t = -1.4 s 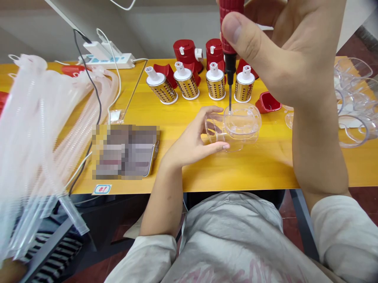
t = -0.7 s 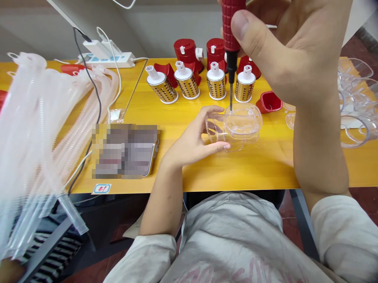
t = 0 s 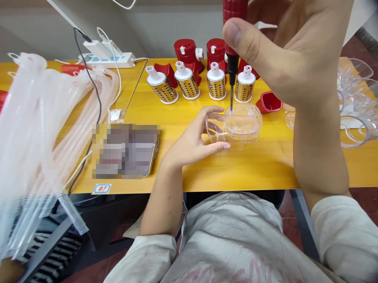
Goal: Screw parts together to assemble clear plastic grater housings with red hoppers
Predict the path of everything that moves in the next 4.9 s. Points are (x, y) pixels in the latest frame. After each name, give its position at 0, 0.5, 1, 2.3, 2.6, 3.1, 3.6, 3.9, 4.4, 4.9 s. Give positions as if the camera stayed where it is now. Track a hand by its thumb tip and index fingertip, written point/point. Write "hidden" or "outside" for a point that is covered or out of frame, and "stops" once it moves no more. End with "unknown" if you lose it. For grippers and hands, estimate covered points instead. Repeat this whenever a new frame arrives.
right hand: (228, 15)/outside (222, 25)/outside (227, 15)/outside (224, 11)/outside (230, 13)/outside (227, 17)/outside (223, 17)/outside (233, 12)/outside unknown

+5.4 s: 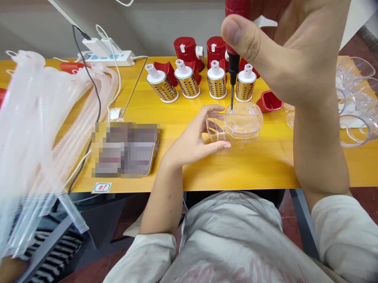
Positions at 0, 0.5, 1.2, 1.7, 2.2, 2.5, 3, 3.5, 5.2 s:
right hand: (224, 12)/outside (230, 7)/outside (226, 16)/outside (232, 7)/outside (225, 11)/outside (233, 9)/outside (233, 1)/outside (235, 15)/outside unknown

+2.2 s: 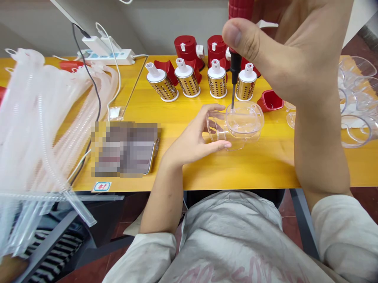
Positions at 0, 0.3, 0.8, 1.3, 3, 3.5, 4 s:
red-handled screwdriver: (236, 48) (235, 45) (235, 46) (233, 46) hidden (290, 59) (281, 75)
right hand: (227, 8)/outside (235, 6)/outside outside (237, 12)/outside unknown

